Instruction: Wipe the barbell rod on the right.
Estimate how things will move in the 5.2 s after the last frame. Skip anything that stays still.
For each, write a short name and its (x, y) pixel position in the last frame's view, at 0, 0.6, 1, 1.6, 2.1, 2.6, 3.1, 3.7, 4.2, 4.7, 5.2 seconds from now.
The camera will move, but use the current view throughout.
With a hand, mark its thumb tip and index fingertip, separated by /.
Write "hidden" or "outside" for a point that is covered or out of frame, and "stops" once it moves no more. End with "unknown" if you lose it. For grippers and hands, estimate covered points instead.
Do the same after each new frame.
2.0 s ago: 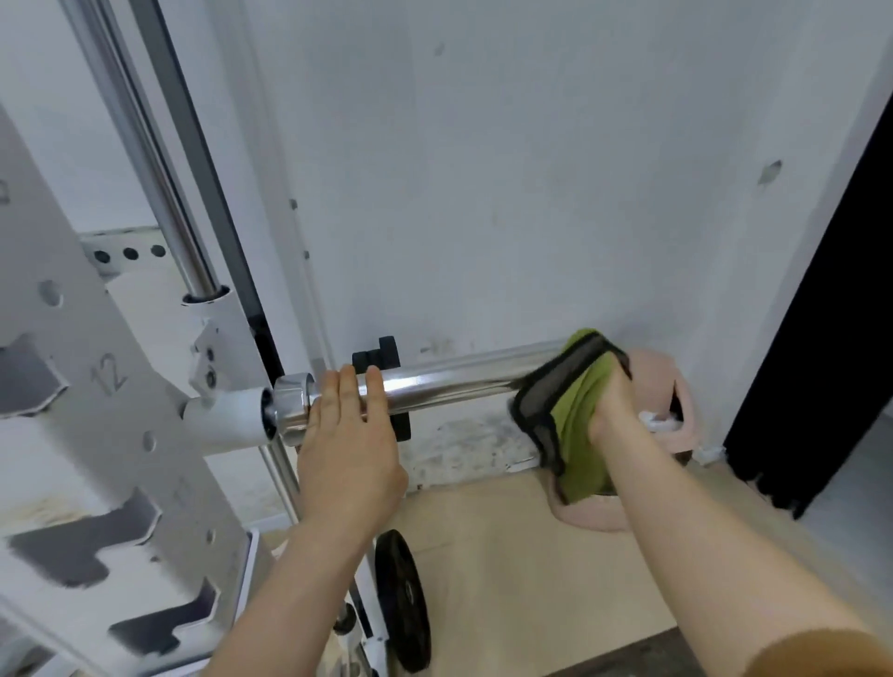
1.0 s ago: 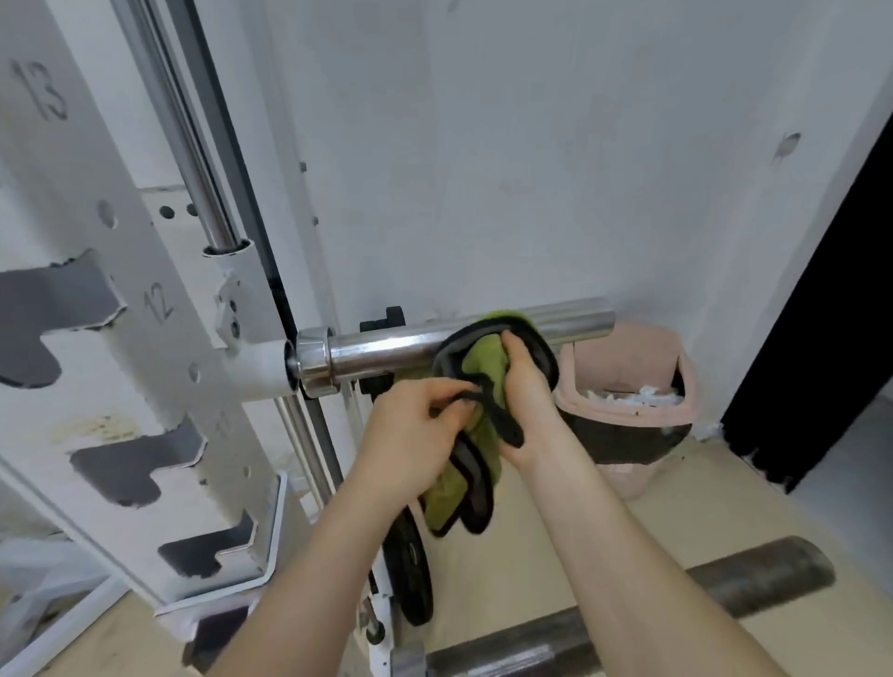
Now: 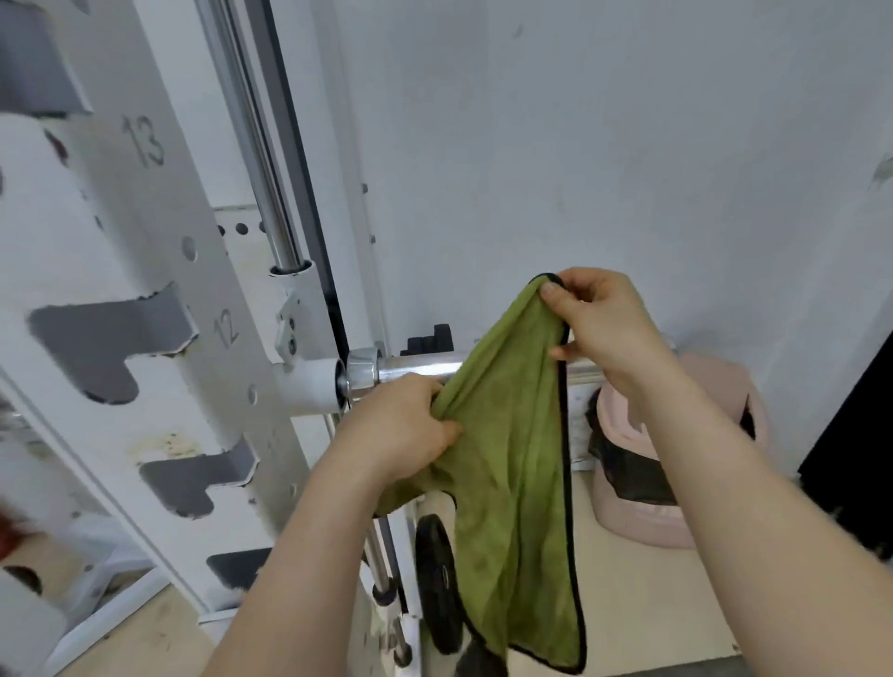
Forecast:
green and gray towel: (513, 468) (483, 436) (499, 487) (522, 438) (567, 477) (558, 452) (514, 472) (562, 424) (554, 442) (572, 418) (460, 439)
left hand: (456, 427)/(459, 426) (388, 389)/(362, 330) (386, 451)/(362, 365) (395, 463)/(387, 378) (392, 425)/(376, 338) (403, 406)/(385, 336) (411, 414)/(395, 357) (564, 330)/(541, 339) (548, 343)/(541, 281) (658, 356)/(663, 330) (392, 292)/(410, 312)
right hand: (538, 288)/(534, 302) (392, 374)/(394, 357) (408, 405)/(415, 356) (441, 394)/(442, 352) (525, 398)/(545, 352) (521, 400)/(533, 357) (395, 387)/(402, 378) (558, 293)/(568, 332) (567, 326)/(559, 344) (685, 328)/(663, 333) (504, 314)/(501, 321)

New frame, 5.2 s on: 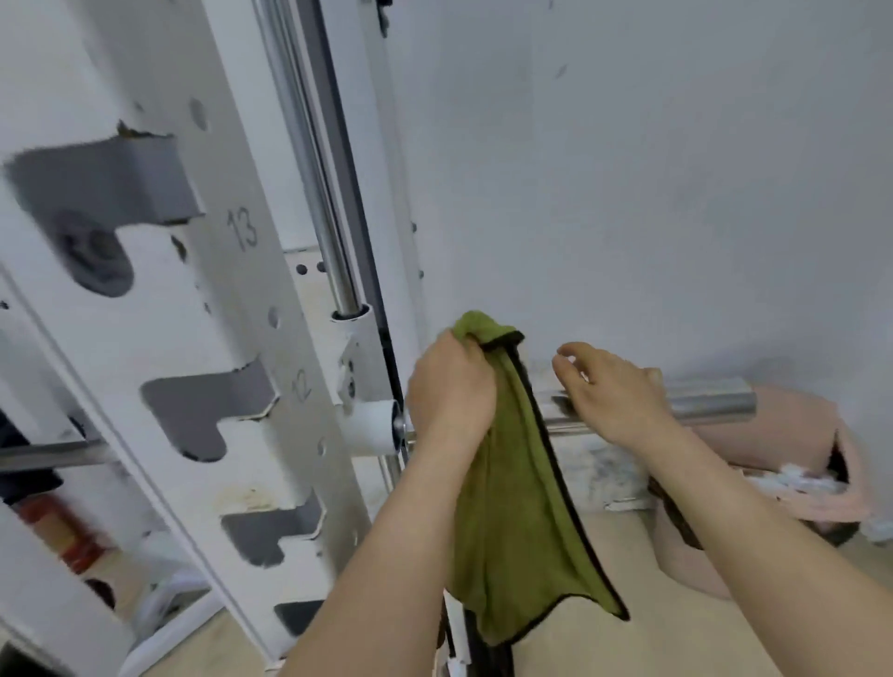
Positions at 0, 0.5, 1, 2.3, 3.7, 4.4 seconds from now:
green and gray towel: (519, 489) (479, 494) (534, 478) (499, 463) (487, 455) (589, 494)
left hand: (448, 338)/(466, 356) (470, 390)/(471, 401) (489, 436)/(503, 441) (455, 433)/(424, 364) (430, 392)/(460, 411) (488, 493)/(440, 447)
right hand: (560, 356)/(556, 361) (553, 372)/(581, 403) (566, 346)/(565, 364) (447, 381)/(456, 394) (453, 370)/(465, 379) (560, 360)/(572, 384)

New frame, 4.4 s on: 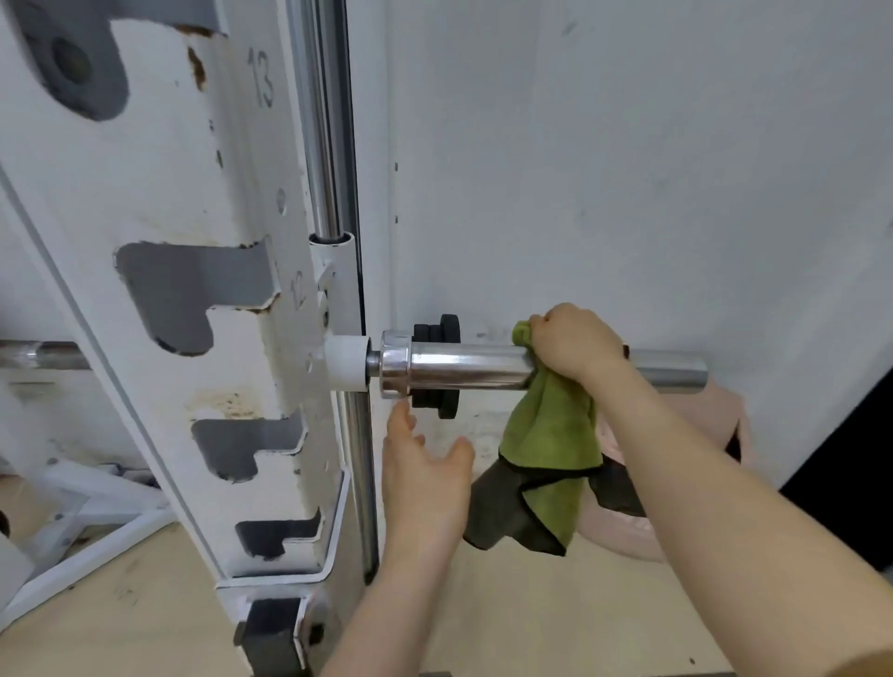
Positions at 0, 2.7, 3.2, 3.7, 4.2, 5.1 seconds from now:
green and gray towel: (547, 447) (388, 557) hidden hidden hidden hidden
left hand: (460, 435)/(415, 387) (339, 573)/(389, 501) unknown
right hand: (539, 318)/(546, 343) (427, 384)/(353, 410) unknown

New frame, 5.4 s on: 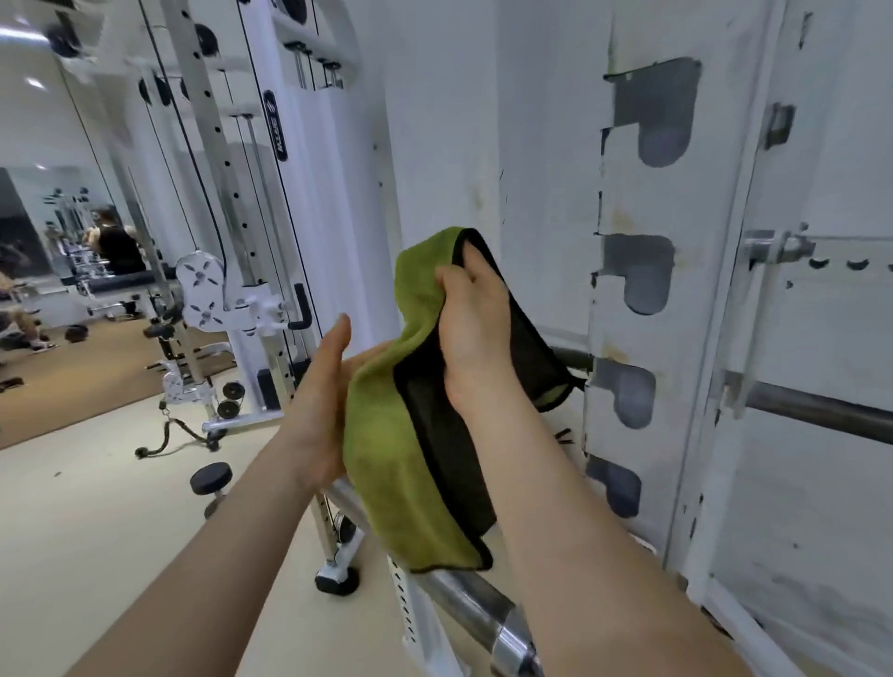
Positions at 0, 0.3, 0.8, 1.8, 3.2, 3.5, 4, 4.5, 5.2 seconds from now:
green and gray towel: (426, 405) (441, 417) (493, 331) (514, 348) (431, 363) (376, 355) (426, 342) (464, 378) (454, 380)
left hand: (359, 321)/(429, 348) (418, 296)/(457, 311) (514, 255)/(519, 224) (576, 361)/(583, 354) (416, 310)/(418, 317) (402, 303)/(407, 297) (406, 353)/(412, 363) (439, 301)/(434, 316) (440, 292)/(453, 312)
right hand: (439, 280)/(420, 263) (418, 289)/(409, 302) (526, 309)/(540, 312) (614, 384)/(632, 335) (439, 320)/(467, 291) (380, 348)/(401, 330) (479, 242)/(481, 236) (466, 308)/(490, 319) (476, 302)/(484, 322)

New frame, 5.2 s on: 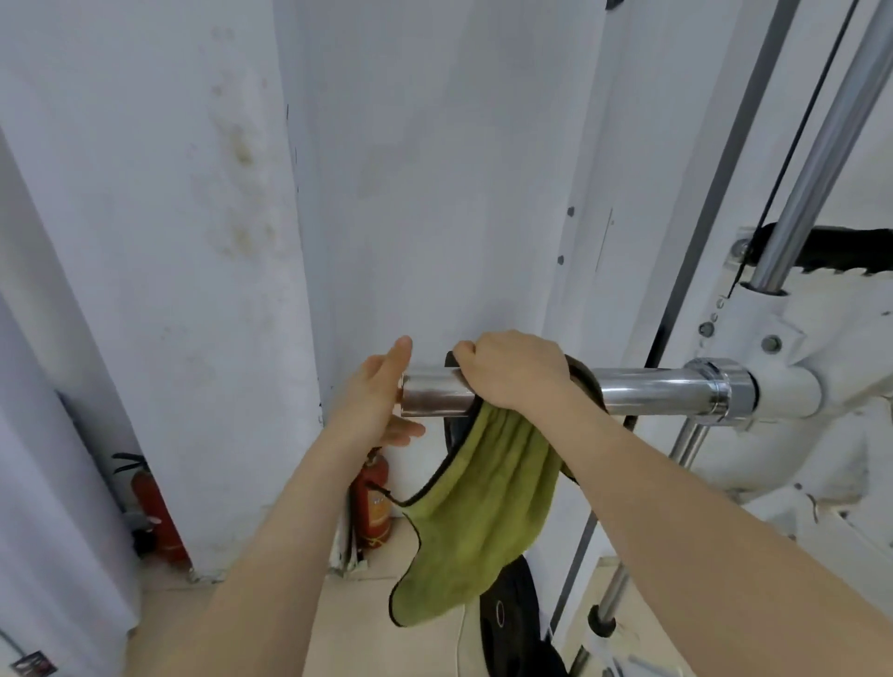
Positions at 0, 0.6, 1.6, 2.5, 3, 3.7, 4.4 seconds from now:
green and gray towel: (488, 489) (555, 458) (571, 477) (715, 472) (659, 470) (681, 477) (642, 488)
left hand: (413, 342)/(425, 371) (434, 353)/(445, 381) (453, 343)/(443, 375) (616, 343)/(584, 381) (625, 337)/(591, 370) (620, 344)/(596, 374) (629, 365)/(594, 390)
right hand: (469, 344)/(485, 373) (455, 350)/(475, 375) (507, 343)/(522, 384) (690, 351)/(698, 372) (659, 349)/(666, 362) (662, 337)/(666, 349) (714, 420)/(711, 398)

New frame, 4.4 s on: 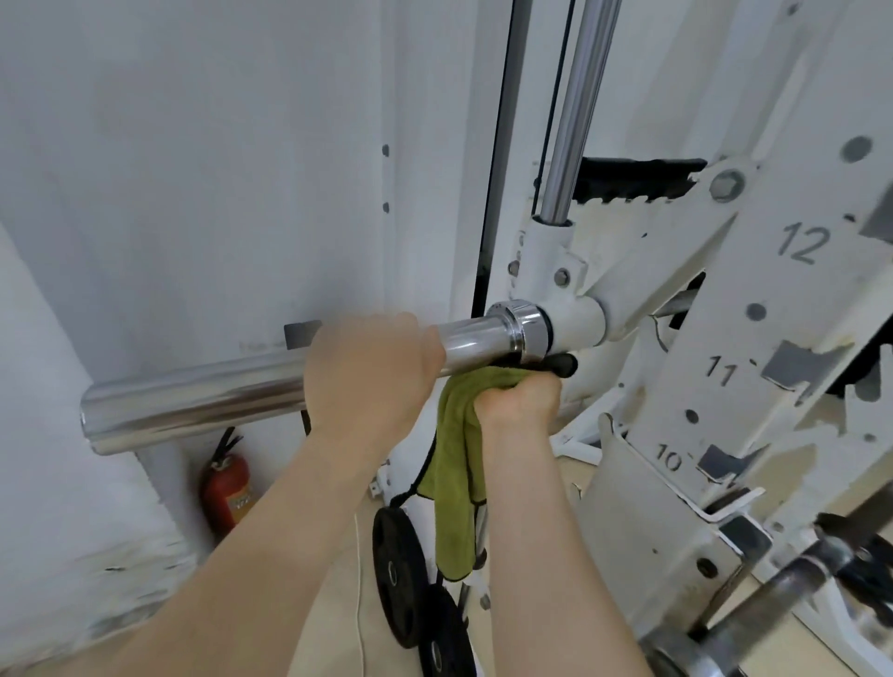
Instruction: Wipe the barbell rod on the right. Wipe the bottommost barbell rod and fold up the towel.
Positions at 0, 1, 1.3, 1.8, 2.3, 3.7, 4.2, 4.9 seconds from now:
green and gray towel: (465, 447) (544, 470) (708, 568) (688, 634) (730, 664) (716, 644) (786, 542) (833, 564)
left hand: (421, 325)/(389, 359) (529, 404)/(540, 397) (719, 588)/(709, 523) (763, 657)/(777, 624) outside/(785, 648) (828, 660)/(755, 599) outside/(838, 498) (842, 585)/(785, 562)
right hand: (523, 363)/(517, 342) (573, 283)/(548, 256) (675, 468)/(682, 448) (817, 566)/(812, 558) (864, 611)/(832, 601) (841, 549)/(824, 537) outside/(862, 480) outside/(838, 516)

